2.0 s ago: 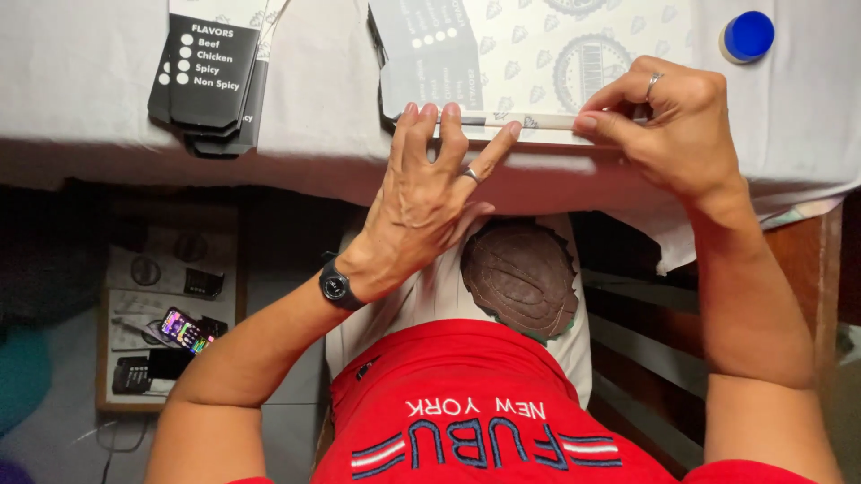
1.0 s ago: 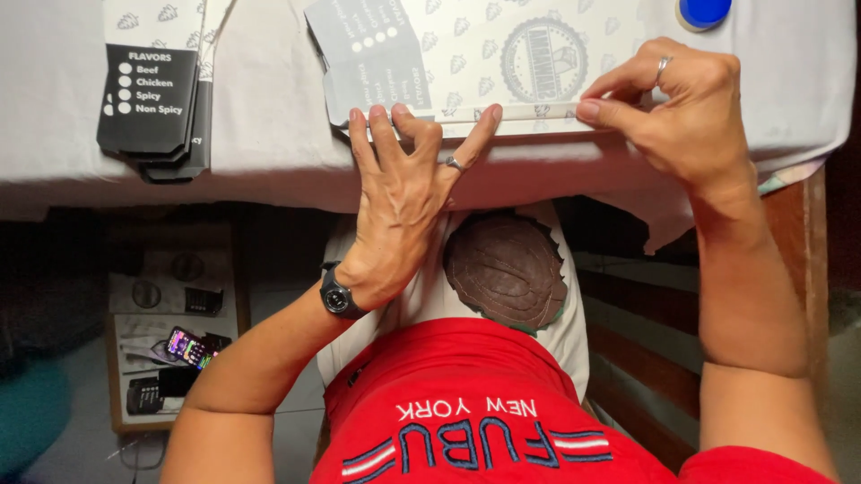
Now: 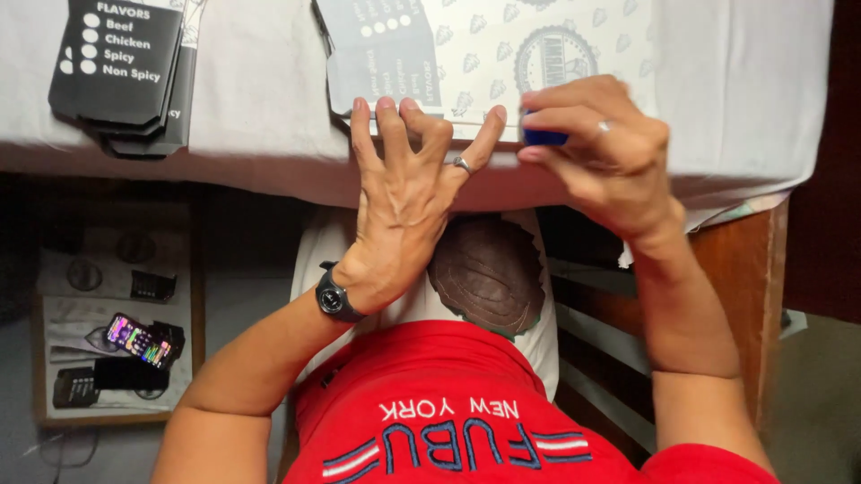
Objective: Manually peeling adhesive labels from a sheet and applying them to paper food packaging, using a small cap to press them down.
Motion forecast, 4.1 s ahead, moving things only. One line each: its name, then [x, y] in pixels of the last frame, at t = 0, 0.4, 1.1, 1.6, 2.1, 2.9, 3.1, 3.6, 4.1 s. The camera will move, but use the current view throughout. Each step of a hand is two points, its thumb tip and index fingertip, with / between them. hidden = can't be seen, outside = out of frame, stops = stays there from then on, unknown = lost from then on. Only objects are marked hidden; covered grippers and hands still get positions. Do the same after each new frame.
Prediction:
small jar with blue cap: [543, 130] [581, 136] [599, 131] [468, 126] [446, 109] [340, 91] [290, 66] [260, 54] [260, 54]
left hand: [419, 155]/[503, 109] [420, 156]/[508, 110] [413, 129]/[440, 112] [424, 109]/[451, 94] [488, 137]/[454, 88] [352, 90]/[359, 70] [297, 73]/[281, 28] [358, 92]/[347, 121] [449, 129]/[452, 123]
right hand: [528, 150]/[542, 121] [552, 147]/[569, 122] [571, 143]/[594, 122] [455, 161]/[491, 72] [525, 137]/[522, 117] [531, 129]/[523, 121] [529, 120]/[525, 117] [533, 104]/[525, 118] [533, 92]/[539, 118]

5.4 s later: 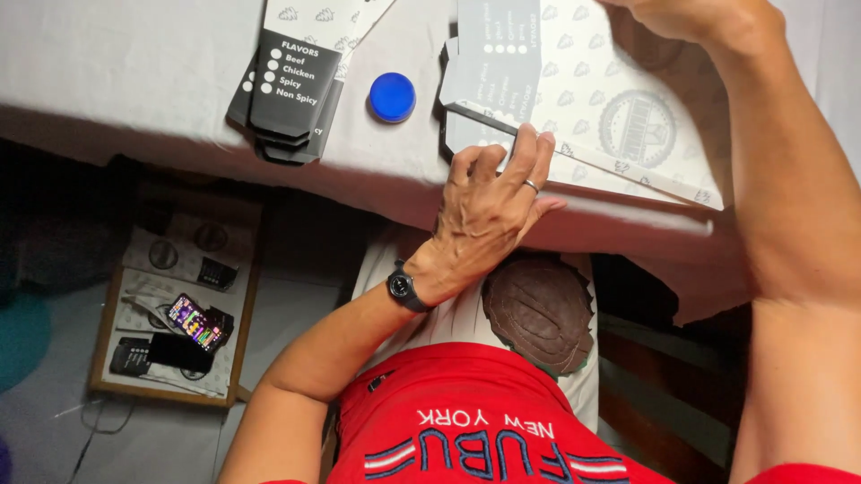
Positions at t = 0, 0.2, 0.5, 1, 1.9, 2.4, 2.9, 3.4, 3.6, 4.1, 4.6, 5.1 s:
small jar with blue cap: [391, 98] [391, 98] [391, 98] [391, 98] [391, 98] [391, 98] [391, 98] [391, 98] [391, 98] [574, 81] [472, 65] [685, 86]
printed shawarma paper wrapper: [581, 87] [582, 96] [594, 107] [592, 104] [607, 112] [608, 115] [602, 115] [595, 113] [583, 121] [587, 121] [601, 126] [595, 112]
left hand: [566, 195]/[545, 138] [565, 196]/[546, 137] [570, 194]/[543, 143] [509, 100]/[492, 134] [517, 101]/[512, 120] [518, 98]/[502, 131] [533, 125]/[532, 148] [567, 202]/[574, 125] [533, 174]/[566, 143] [525, 174]/[586, 138] [521, 185]/[586, 150] [505, 160]/[591, 137]

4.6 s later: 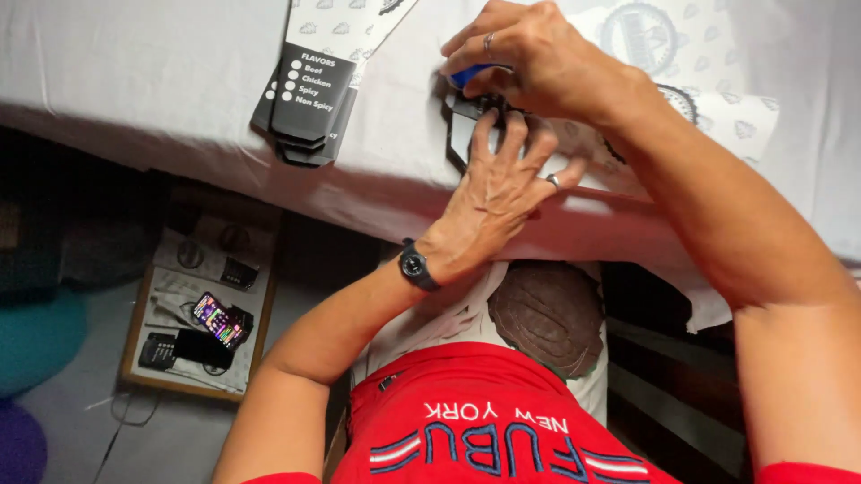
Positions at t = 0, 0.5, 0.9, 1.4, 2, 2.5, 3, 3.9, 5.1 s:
small jar with blue cap: [474, 77] [680, 92] [493, 83] [616, 89] [811, 101] [741, 191] [826, 136] stops
printed shawarma paper wrapper: [599, 132] [592, 118] [592, 131] [591, 121] [599, 119] [606, 120] [608, 122] [609, 118] [595, 105]
left hand: [524, 189]/[583, 155] [507, 164]/[587, 142] [537, 187]/[587, 151] [508, 172]/[591, 148] [510, 184]/[593, 146] [578, 175]/[590, 140] [534, 131]/[576, 134] [544, 159]/[626, 145] [554, 170]/[611, 150]
right hand: [468, 86]/[450, 75] [652, 114]/[652, 89] [494, 94]/[478, 77] [601, 112]/[591, 82] [761, 114]/[774, 87] [709, 195]/[721, 164] [692, 199]/[705, 190] [714, 187]/[713, 189] [600, 105]/[592, 82]

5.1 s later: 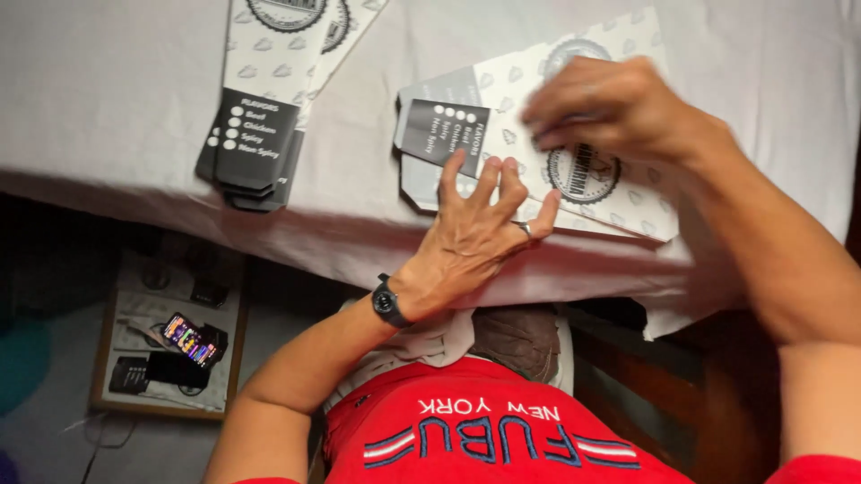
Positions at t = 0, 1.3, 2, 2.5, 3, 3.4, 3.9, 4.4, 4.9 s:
printed shawarma paper wrapper: [535, 155] [351, 75] [299, 96] [261, 111] stops
printed shawarma paper wrapper: [522, 74] [522, 74] [522, 74] [545, 146] stops
left hand: [504, 209]/[555, 193] [459, 109]/[528, 103] unknown
right hand: [545, 146]/[536, 125] [730, 161]/[732, 161] [601, 218]/[609, 214] [608, 217]/[604, 216] [611, 213]/[607, 215] [613, 204]/[621, 211] [502, 212]/[514, 210] [505, 209]/[511, 211] [509, 205]/[514, 205]

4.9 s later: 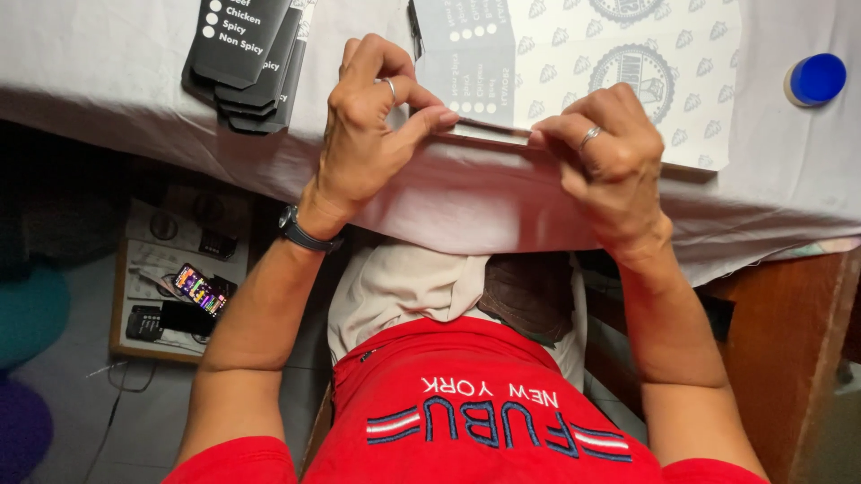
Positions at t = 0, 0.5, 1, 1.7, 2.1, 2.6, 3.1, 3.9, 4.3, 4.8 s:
small jar with blue cap: [815, 81] [815, 81] [815, 81] [815, 81] [815, 81] [815, 81] [815, 81] [815, 81] [835, 69] [722, 155]
printed shawarma paper wrapper: [576, 65] [571, 58] [573, 47] [583, 56] [586, 56] [603, 56] [595, 63] stops
left hand: [458, 109]/[437, 106] [458, 103]/[436, 103] [448, 101]/[421, 90] [505, 203]/[527, 123] [495, 208]/[548, 123] [471, 129]/[582, 116] [470, 130]/[587, 120] [458, 130]/[583, 117] [466, 139]/[581, 117] [459, 133]/[578, 115]
right hand: [535, 125]/[541, 126] [532, 120]/[544, 118] [535, 123]/[545, 121] [595, 128]/[610, 126] [594, 131]/[602, 126] [641, 134]/[657, 132] [639, 138]/[652, 129] [688, 139]/[726, 126] [797, 72]/[829, 62] [701, 160]/[717, 148]

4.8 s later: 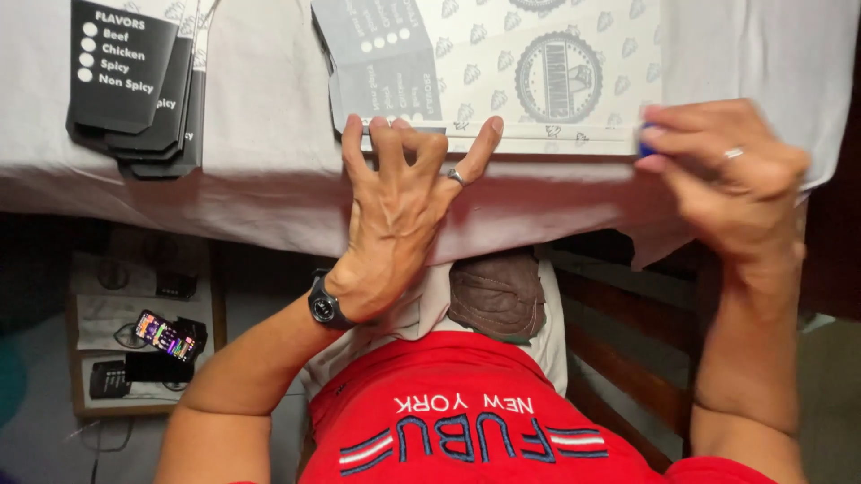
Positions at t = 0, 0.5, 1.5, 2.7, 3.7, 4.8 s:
small jar with blue cap: [650, 140] [664, 140] [433, 118] [322, 120] [242, 89] [242, 89]
printed shawarma paper wrapper: [498, 65] [492, 60] [476, 48] [480, 52] [477, 58] [461, 59]
left hand: [383, 149]/[499, 119] [383, 159]/[496, 120] [439, 167]/[406, 116] [355, 126]/[336, 107] [363, 114]/[344, 138] [439, 168]/[419, 139]
right hand: [631, 147]/[643, 134] [631, 136]/[647, 123] [421, 146]/[437, 90] [495, 134]/[487, 124] [484, 132]/[483, 127] outside/[615, 54]

